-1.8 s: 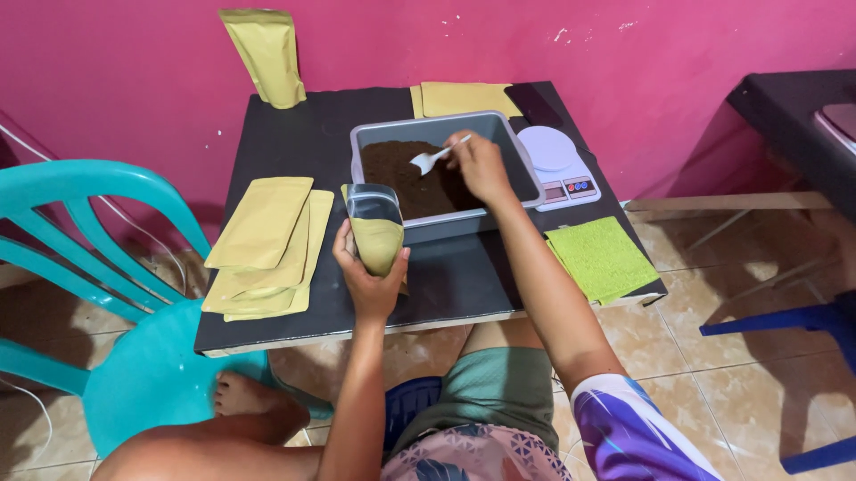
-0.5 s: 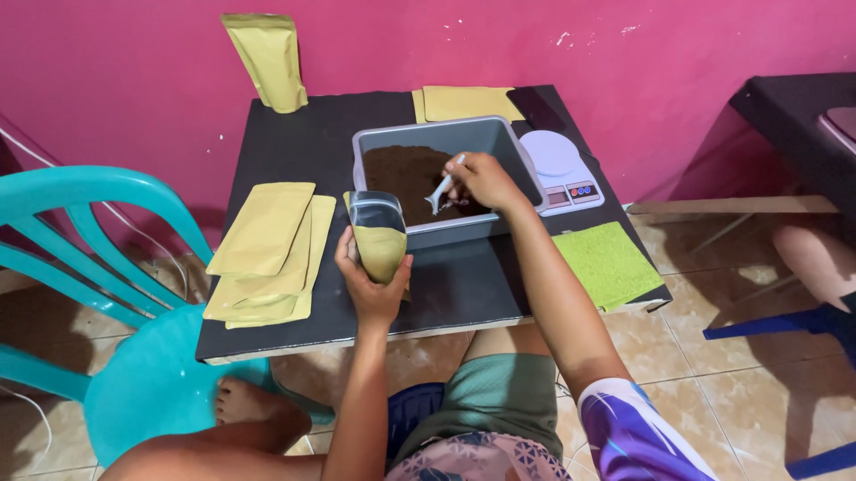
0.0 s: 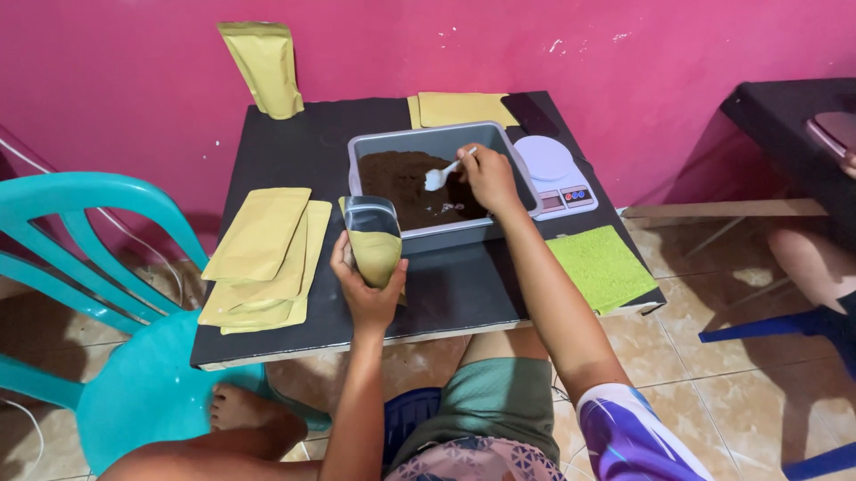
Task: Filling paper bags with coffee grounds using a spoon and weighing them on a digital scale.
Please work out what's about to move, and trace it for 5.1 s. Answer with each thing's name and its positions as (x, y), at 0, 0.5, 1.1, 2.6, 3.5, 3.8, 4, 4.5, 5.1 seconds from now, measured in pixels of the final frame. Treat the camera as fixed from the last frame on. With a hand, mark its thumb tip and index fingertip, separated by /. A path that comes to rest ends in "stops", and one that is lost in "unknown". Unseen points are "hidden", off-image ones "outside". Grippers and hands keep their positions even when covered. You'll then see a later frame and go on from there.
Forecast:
white plastic spoon: (448, 168) (441, 182) (439, 187) (455, 180) (440, 178) (441, 188) (447, 196) (437, 185) (442, 181)
right hand: (460, 153)/(455, 162) (444, 171)/(437, 178) (445, 174)/(437, 183) (466, 156)/(466, 167) (451, 162)/(444, 170) (447, 171)/(442, 179) (455, 174)/(452, 184) (445, 170)/(439, 175) (452, 161)/(448, 171)

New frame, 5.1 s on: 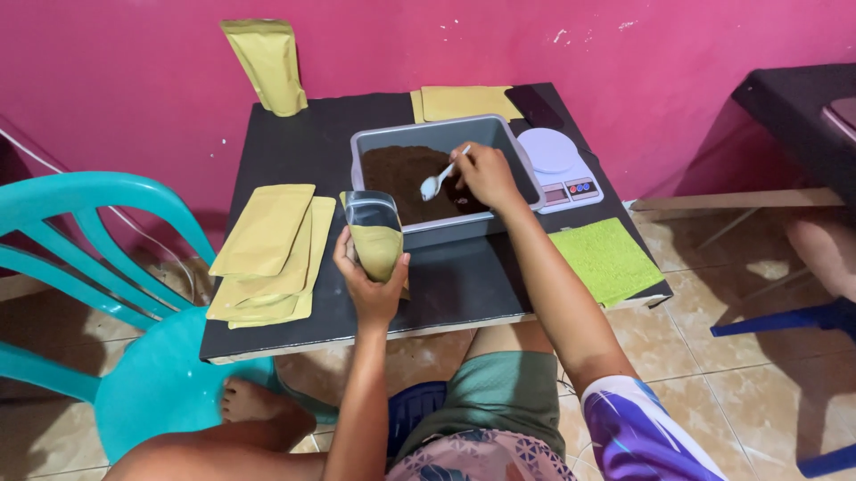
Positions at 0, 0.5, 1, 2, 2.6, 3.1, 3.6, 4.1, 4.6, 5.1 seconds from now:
white plastic spoon: (443, 175) (437, 178) (455, 176) (457, 171) (449, 160) (444, 183) (447, 166) (445, 174) (441, 167) (482, 128)
open yellow paper pouch: (374, 239) (374, 241) (373, 240) (372, 239) (373, 238) (374, 240) (373, 239) (375, 238) (388, 228) (424, 208)
left hand: (414, 253)/(351, 228) (413, 254)/(351, 230) (412, 255)/(350, 229) (412, 253)/(349, 228) (411, 252)/(349, 229) (412, 253)/(349, 228) (412, 252)/(349, 227) (414, 253)/(351, 227) (439, 244)/(351, 200) (464, 208)/(398, 157)
right hand: (452, 155)/(448, 165) (443, 164)/(436, 173) (468, 151)/(464, 164) (470, 151)/(468, 163) (460, 147)/(453, 154) (446, 165)/(441, 176) (463, 150)/(456, 154) (451, 163)/(450, 168) (450, 148)/(445, 154) (506, 108)/(496, 114)

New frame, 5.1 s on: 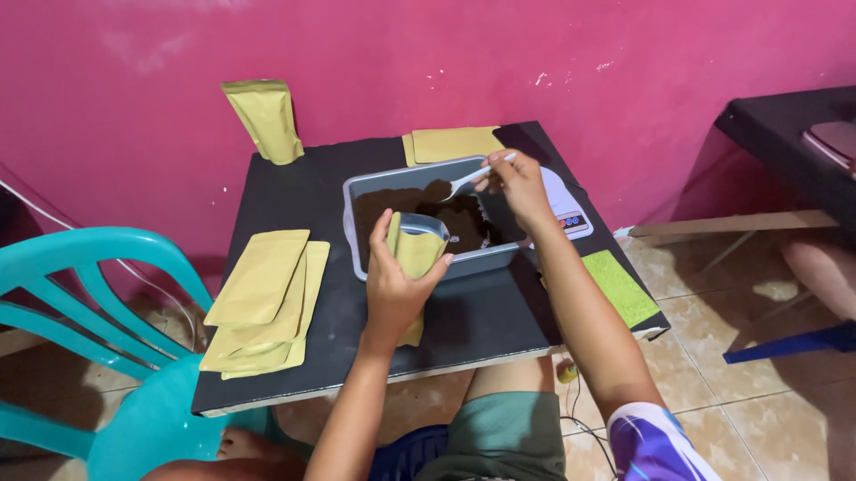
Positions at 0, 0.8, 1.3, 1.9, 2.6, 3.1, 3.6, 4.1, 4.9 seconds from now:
white plastic spoon: (471, 176) (479, 175) (447, 213) (480, 178) (435, 222) (448, 219) (434, 234) (430, 225) (446, 224)
open yellow paper pouch: (416, 259) (426, 264) (420, 266) (379, 279) (375, 287) stops
left hand: (456, 257)/(389, 211) (463, 264)/(420, 239) (462, 267)/(413, 240) (412, 274)/(353, 251) (421, 309)/(344, 284) stops
right hand: (493, 157)/(484, 164) (510, 149)/(499, 158) (459, 202)/(451, 207) (512, 158)/(501, 163) (444, 216)/(439, 218) (454, 200)/(450, 209) (440, 221)/(434, 227) (445, 210)/(440, 213) (459, 199)/(454, 210)

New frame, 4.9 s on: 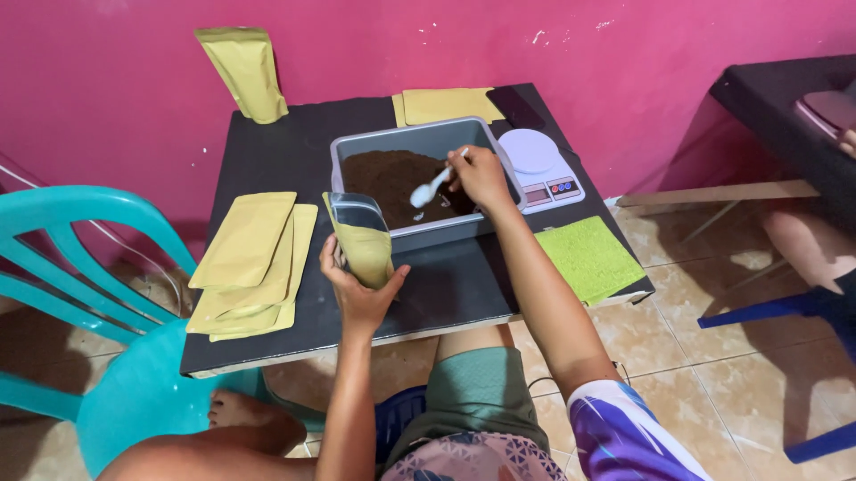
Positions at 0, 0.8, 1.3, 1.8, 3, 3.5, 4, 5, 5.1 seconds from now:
white plastic spoon: (436, 182) (432, 180) (421, 201) (437, 190) (420, 183) (418, 180) (423, 171) (418, 177) (417, 175)
right hand: (450, 156)/(444, 168) (447, 153)/(444, 163) (425, 189)/(424, 193) (439, 172)/(443, 183) (425, 172)/(421, 179) (433, 163)/(424, 171) (444, 151)/(434, 158) (435, 163)/(426, 171) (436, 160)/(427, 167)

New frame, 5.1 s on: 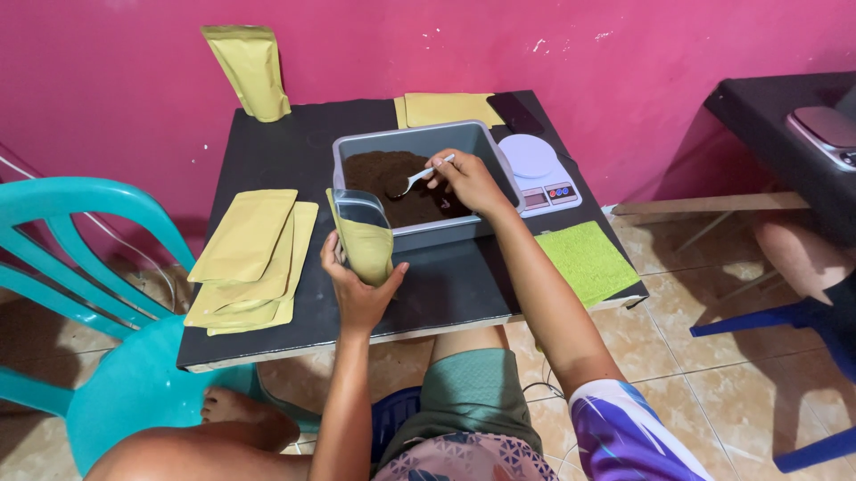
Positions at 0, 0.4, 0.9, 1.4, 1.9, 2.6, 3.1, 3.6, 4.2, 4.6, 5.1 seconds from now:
white plastic spoon: (419, 175) (423, 170) (427, 184) (422, 182) (423, 172) (424, 180) (425, 173) (449, 134) (453, 110) (441, 145) (424, 93)
open yellow paper pouch: (364, 240) (364, 241) (363, 239) (364, 239) (364, 239) (364, 239) (364, 239) (371, 231) (399, 219) (396, 218) (347, 226)
left hand: (409, 266)/(335, 235) (411, 267)/(335, 235) (409, 266)/(334, 234) (409, 265)/(335, 233) (410, 266)/(336, 234) (409, 265)/(335, 234) (411, 267)/(336, 235) (422, 234)/(334, 191) (436, 216)/(394, 181) (434, 219)/(387, 184) (392, 228)/(310, 197)
right hand: (438, 161)/(429, 168) (442, 155)/(432, 162) (432, 173)/(428, 181) (432, 169)/(423, 176) (441, 156)/(432, 163) (436, 163)/(428, 171) (443, 156)/(434, 163) (470, 123)/(459, 130) (479, 106)/(466, 116) (438, 173)/(423, 178) (464, 94)/(454, 98)

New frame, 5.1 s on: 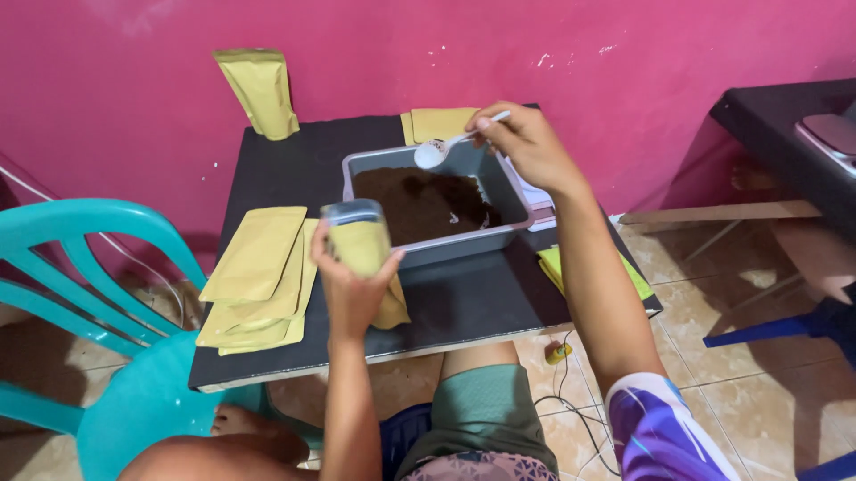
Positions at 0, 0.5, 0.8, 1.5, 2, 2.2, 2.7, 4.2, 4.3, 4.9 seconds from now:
white plastic spoon: (456, 140) (362, 181) stops
open yellow paper pouch: (361, 251) (372, 269) (377, 260) (424, 267) (448, 244) (462, 232) (442, 254) (436, 262) (443, 263) (446, 265)
gray plastic tub of coffee grounds: (436, 202) (436, 202) (442, 205) (415, 180) stops
left hand: (406, 253)/(326, 223) (423, 301)/(339, 258) (428, 293)/(346, 249) (430, 326)/(396, 258) (412, 270)/(418, 270) (418, 255)/(421, 254) (412, 288)/(413, 282) (410, 302)/(405, 272) (414, 297)/(412, 277) (416, 288)/(414, 285)
right hand: (478, 122)/(469, 126) (409, 197)/(402, 144) (428, 243)/(432, 238) (448, 295)/(446, 276) (475, 272)/(469, 273) (484, 257)/(475, 256) (464, 281)/(461, 271) (449, 308)/(462, 257) (450, 309)/(454, 268) (465, 288)/(459, 284)

